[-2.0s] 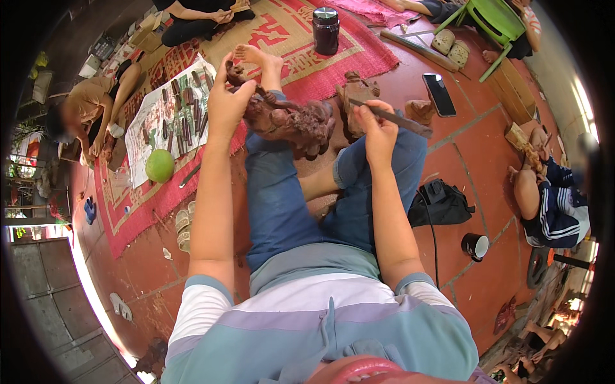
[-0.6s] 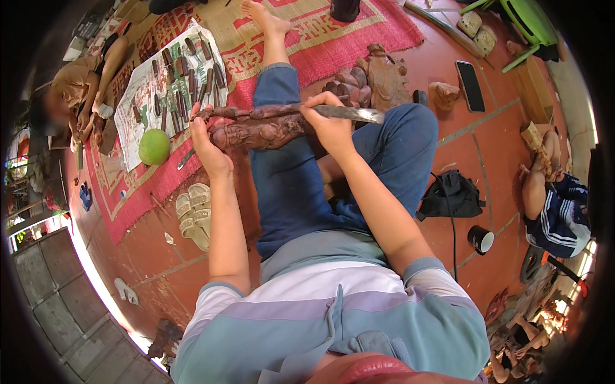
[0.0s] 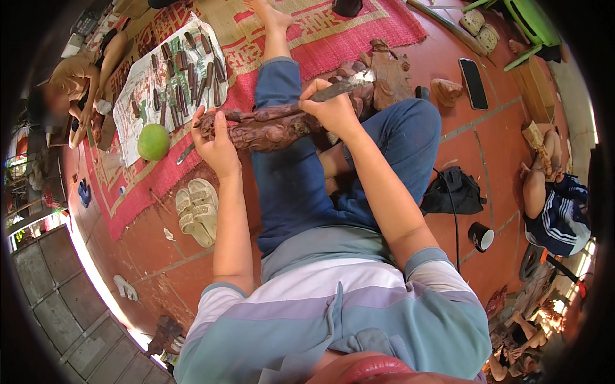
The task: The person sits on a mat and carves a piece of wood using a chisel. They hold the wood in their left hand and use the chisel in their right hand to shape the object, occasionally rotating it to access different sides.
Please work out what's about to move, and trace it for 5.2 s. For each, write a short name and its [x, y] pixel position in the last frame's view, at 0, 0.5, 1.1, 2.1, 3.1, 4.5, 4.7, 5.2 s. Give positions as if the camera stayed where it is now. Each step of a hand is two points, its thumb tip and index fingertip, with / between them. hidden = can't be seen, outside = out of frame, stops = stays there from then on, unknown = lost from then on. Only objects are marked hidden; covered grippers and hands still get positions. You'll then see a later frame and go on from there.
flat steel chisel: [334, 90] [325, 86] [334, 81] [335, 96] [310, 100] [309, 85] stops
right hand: [305, 103]/[309, 99] [303, 103]/[305, 98] [305, 103]/[309, 99] [303, 104]/[310, 103] [292, 108]/[298, 104] [293, 103]/[296, 99] stops

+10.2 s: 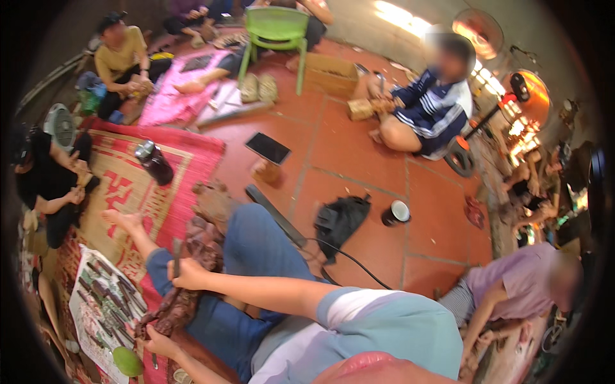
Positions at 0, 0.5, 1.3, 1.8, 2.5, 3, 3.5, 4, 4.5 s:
flat steel chisel: [177, 260] [169, 265] [169, 264] [168, 262] [177, 255] [171, 250] [174, 243] [177, 248] [189, 228]
left hand: [146, 327]/[126, 323] [146, 328]/[128, 322] [145, 328]/[126, 323] [144, 327]/[125, 322] [145, 328]/[126, 323] [143, 326]/[126, 322] [150, 321]/[128, 319] [154, 329]/[132, 327] [155, 331]/[135, 331]
right hand: [175, 281]/[173, 277] [171, 285]/[171, 281] [172, 284]/[172, 279] [172, 282]/[172, 277] [174, 277]/[175, 273] [171, 275]/[171, 271] [173, 270]/[176, 271] [177, 276]/[178, 272] [184, 260]/[180, 257]

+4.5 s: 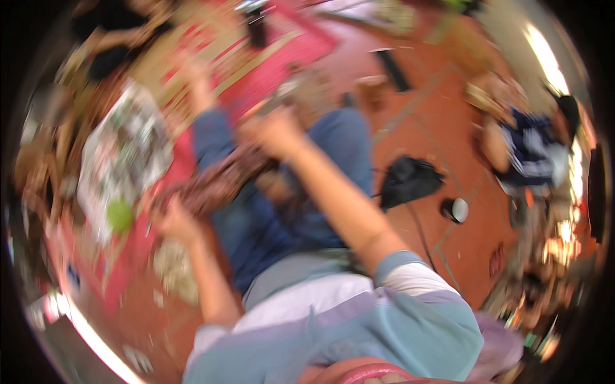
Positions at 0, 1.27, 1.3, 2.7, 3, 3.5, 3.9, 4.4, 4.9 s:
dark reddish-brown carved wooden statue: [235, 171] [232, 169] [229, 170] [230, 167] [230, 173] [225, 177] [222, 178] [228, 175] [231, 142]
flat steel chisel: [272, 102] [325, 86] [321, 87] [316, 83] [322, 75] [279, 92] [273, 101] [343, 95] [361, 110]
left hand: [172, 196]/[148, 190] [181, 195]/[159, 183] [180, 196]/[159, 184] [175, 189]/[152, 178] [163, 185]/[133, 170] [178, 192]/[156, 181] [179, 205]/[158, 193] [181, 208]/[151, 200] [158, 125]/[134, 107]
right hand: [247, 132]/[244, 127] [295, 99]/[295, 95] [292, 102]/[293, 98] [286, 97]/[288, 93] [290, 89]/[291, 83] [270, 114]/[271, 108] [265, 125]/[266, 120] [315, 104]/[317, 101] [331, 108]/[339, 104]

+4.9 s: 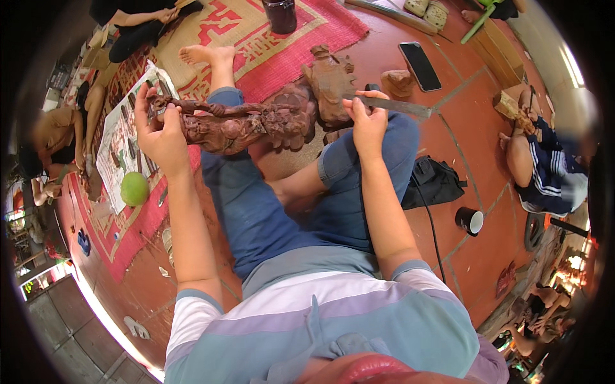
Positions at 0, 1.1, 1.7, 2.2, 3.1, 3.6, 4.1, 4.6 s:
dark reddish-brown carved wooden statue: [245, 125] [226, 161] [227, 162] [219, 170] [223, 171] [241, 139] [261, 130] [247, 130]
flat steel chisel: [387, 104] [308, 138] [301, 130] [294, 117] [322, 128] [356, 80] [396, 105] [383, 191]
left hand: [170, 105]/[146, 86] [157, 156]/[127, 131] [159, 157]/[130, 132] [151, 164]/[122, 146] [148, 177]/[121, 164] [170, 117]/[148, 87] [246, 89]/[253, 43] [225, 182]/[208, 160]
right hand: [356, 99]/[365, 95] [288, 133]/[291, 132] [280, 129]/[284, 128] [278, 121]/[279, 120] [301, 121]/[301, 117] [332, 72]/[338, 64] [380, 86]/[377, 83] [330, 170]/[325, 146]

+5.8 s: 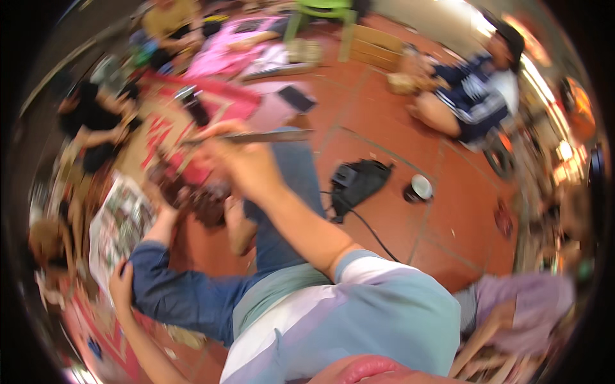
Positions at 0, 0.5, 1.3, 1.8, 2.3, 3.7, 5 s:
dark reddish-brown carved wooden statue: [192, 195] [192, 195] [183, 183] [178, 189] [178, 196] [193, 184] [187, 171]
flat steel chisel: [250, 137] [261, 108] [195, 129] [159, 117] [213, 95] [142, 123] [161, 119]
left hand: [130, 267]/[126, 261] [127, 217]/[119, 193] [169, 155]/[175, 150] [146, 175]/[147, 172] [133, 177]/[132, 171] [159, 161]/[156, 147] [168, 159]/[165, 143]
right hand: [216, 137]/[214, 132] [244, 111]/[239, 111] [170, 149]/[169, 144] [145, 145]/[143, 138] [197, 119]/[196, 114] [147, 148]/[147, 139] [152, 143]/[151, 139]

